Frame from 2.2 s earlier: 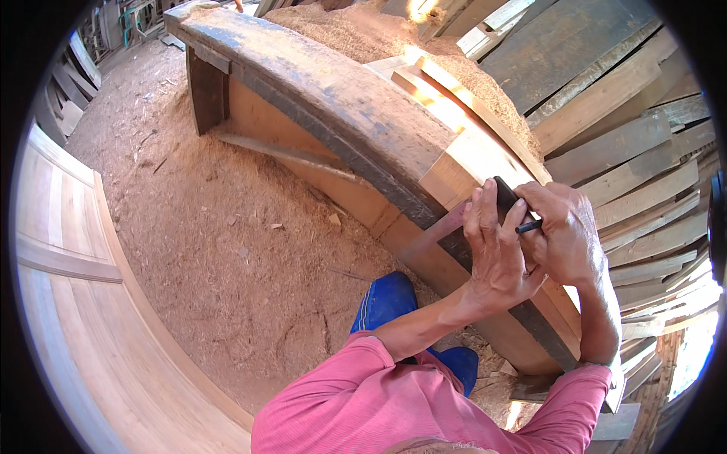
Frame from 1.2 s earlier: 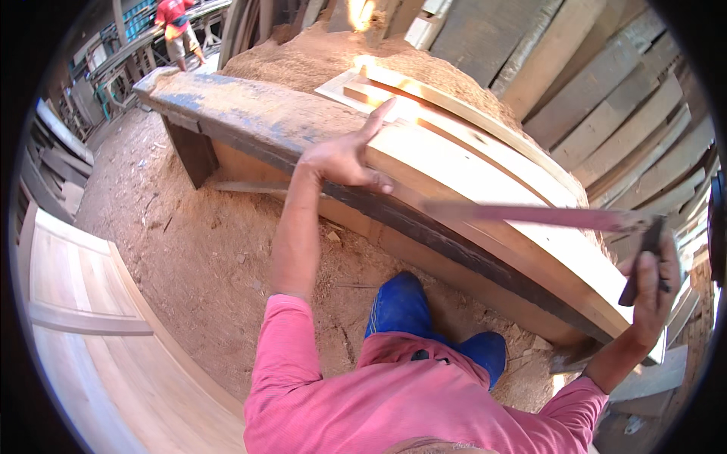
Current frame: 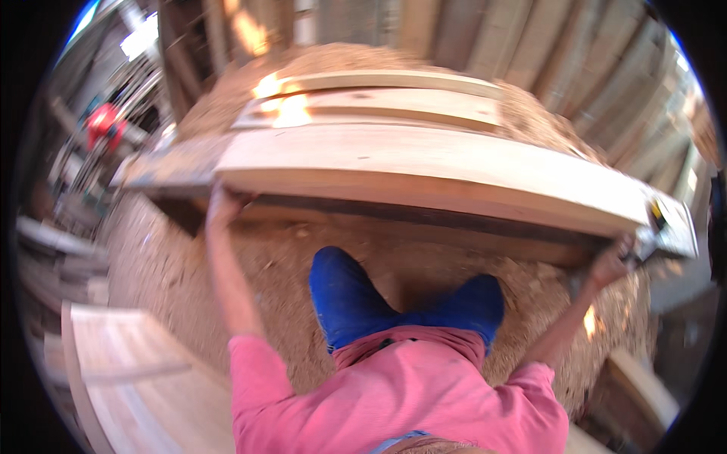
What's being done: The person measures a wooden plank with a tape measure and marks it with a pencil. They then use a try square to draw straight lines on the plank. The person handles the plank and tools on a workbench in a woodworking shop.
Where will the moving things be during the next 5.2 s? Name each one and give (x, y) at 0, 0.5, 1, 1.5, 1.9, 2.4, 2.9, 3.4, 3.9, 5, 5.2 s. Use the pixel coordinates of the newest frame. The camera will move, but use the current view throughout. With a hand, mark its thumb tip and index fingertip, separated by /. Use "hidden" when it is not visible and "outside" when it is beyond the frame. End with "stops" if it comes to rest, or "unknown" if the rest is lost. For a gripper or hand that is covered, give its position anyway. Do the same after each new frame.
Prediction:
try square with black handle: (643, 245) (648, 240) (674, 257) (653, 220) (648, 206) (550, 21) (317, 143) (260, 171) (264, 189) stops
left hand: (255, 194)/(238, 172) (265, 190)/(250, 167) (244, 189)/(235, 137) (253, 188)/(243, 134) (254, 186)/(245, 134) (261, 188)/(247, 169) (256, 189)/(244, 176) (317, 197)/(260, 175) (338, 152)/(252, 162) unknown
right hand: (626, 236)/(632, 234) (633, 233)/(637, 234) (680, 240)/(684, 227) (656, 199)/(646, 178) (648, 178)/(643, 163) (628, 65)/(615, 43) (336, 117)/(330, 87) (277, 144)/(273, 139) (280, 155)/(277, 147) (264, 155)/(269, 147) (264, 154)/(270, 148)

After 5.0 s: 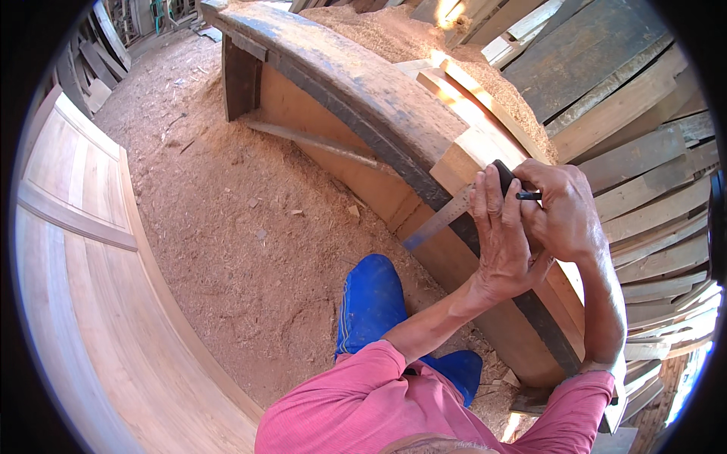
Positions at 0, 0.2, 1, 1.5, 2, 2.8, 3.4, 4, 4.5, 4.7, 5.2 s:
black pencil: (528, 196) (529, 196) (531, 195) (529, 195) (529, 194) (529, 195) (548, 169) (474, 157) (463, 161) (468, 156) (482, 158)
right hand: (520, 188)/(523, 183) (521, 188)/(522, 184) (521, 187)/(527, 186) (520, 187)/(526, 187) (520, 188)/(527, 188) (521, 189)/(527, 189) (531, 181)/(532, 164) (468, 175)/(474, 166) (471, 180)/(472, 169) (473, 174)/(473, 163) (486, 167)/(490, 155)

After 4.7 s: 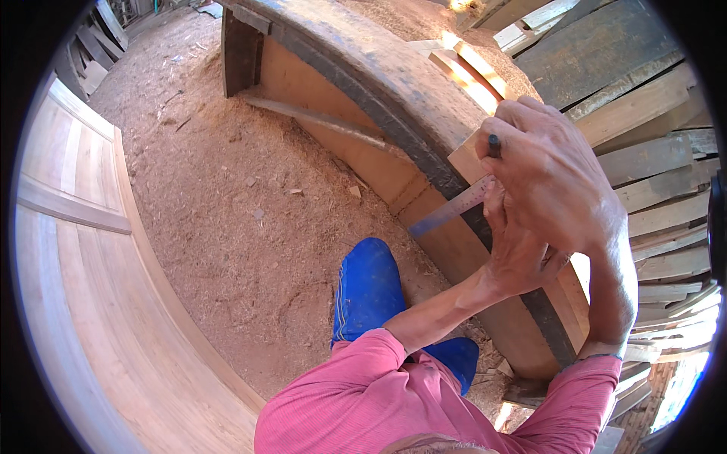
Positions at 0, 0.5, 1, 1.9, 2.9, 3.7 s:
try square with black handle: (470, 196) (476, 194) (464, 203) (482, 190) (486, 195) (487, 194)
black pencil: (494, 146) (511, 151) (480, 172) (537, 161) (543, 167) (573, 167)
left hand: (563, 252)/(563, 201) (564, 243)/(560, 191) (563, 253)/(563, 204) (567, 238)/(559, 186) unknown
right hand: (497, 167)/(499, 155) (513, 161)/(521, 149) (477, 184)/(481, 177) (544, 179)/(545, 164) (549, 185)/(558, 185) (563, 163)/(556, 153)

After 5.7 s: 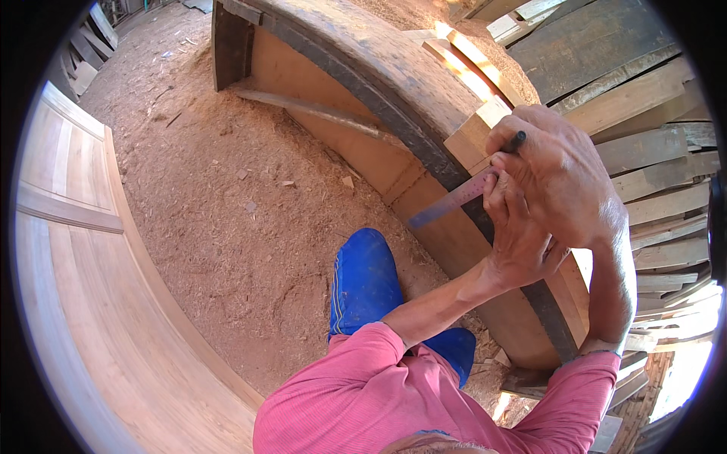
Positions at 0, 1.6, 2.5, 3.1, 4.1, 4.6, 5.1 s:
try square with black handle: (475, 187) (518, 183) (696, 289) (654, 385) (626, 419) (599, 396) (595, 394)
black pencil: (512, 144) (565, 171) (657, 362) (644, 383) (616, 419) hidden hidden
left hand: (564, 237)/(560, 186) (528, 241)/(523, 192) (464, 154)/(482, 78) (464, 154)/(484, 82) (411, 106)/(406, 94) (392, 85)/(391, 80) (398, 85)/(396, 82)
right hand: (500, 160)/(514, 155) (564, 188)/(573, 190) (681, 345)/(676, 347) (667, 387)/(662, 376) (628, 422)/(638, 407) (594, 390)/(591, 389) (587, 393)/(585, 389)

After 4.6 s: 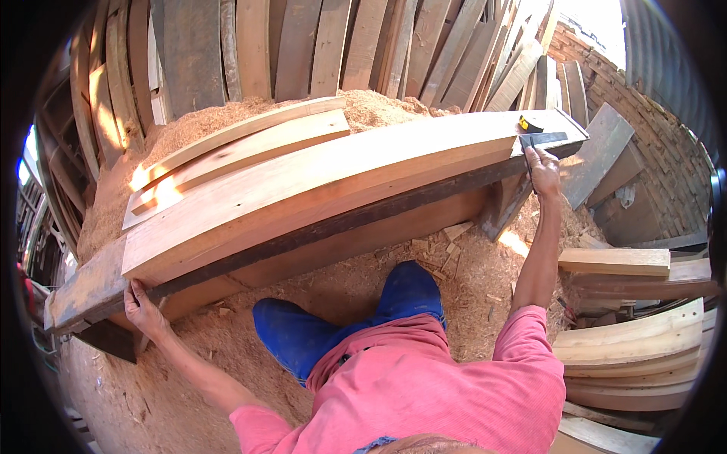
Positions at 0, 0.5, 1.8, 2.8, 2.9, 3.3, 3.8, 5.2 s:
try square with black handle: (542, 140) (537, 143) hidden (412, 264) (398, 272) (372, 276) (431, 180) (473, 149)
black pencil: hidden hidden hidden hidden hidden hidden (496, 201) (473, 183)
left hand: (132, 281)/(134, 273) (130, 280)/(134, 274) (139, 266)/(141, 264) (190, 315)/(180, 314) (259, 311)/(246, 306) (371, 289)/(367, 282) (403, 177)/(403, 173) (460, 146)/(450, 143)
right hand: (529, 146)/(528, 147) (530, 154)/(525, 155) (419, 276)/(433, 268) (410, 259)/(408, 260) (401, 264)/(399, 263) (380, 277)/(378, 282) (485, 197)/(479, 195) (459, 181)/(475, 171)

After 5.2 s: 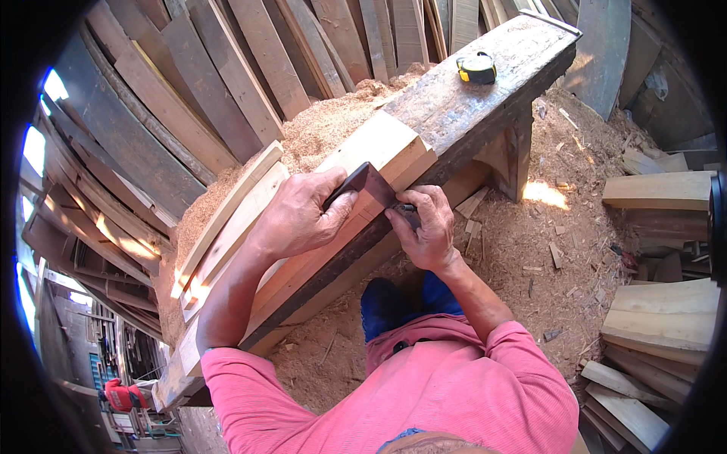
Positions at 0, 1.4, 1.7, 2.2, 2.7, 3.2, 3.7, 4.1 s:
try square with black handle: (374, 182) (374, 181) (376, 182) (376, 182) (375, 182) (367, 189) (349, 207) (348, 204)
black pencil: (407, 209) (415, 208) (473, 217) (426, 202) (432, 200) (471, 209) (401, 242) (388, 237)
left hand: (348, 196)/(339, 195) (347, 195)/(339, 194) (348, 195)/(337, 195) (348, 197)/(338, 196) (349, 194)/(338, 194) (338, 202)/(332, 199) (321, 222)/(315, 221) (325, 218)/(316, 213)
right hand: (391, 212)/(400, 196) (403, 206)/(407, 190) (478, 204)/(463, 176) (432, 212)/(422, 195) (437, 210)/(427, 190) (463, 203)/(452, 203) (387, 237)/(388, 225) (371, 231)/(376, 215)

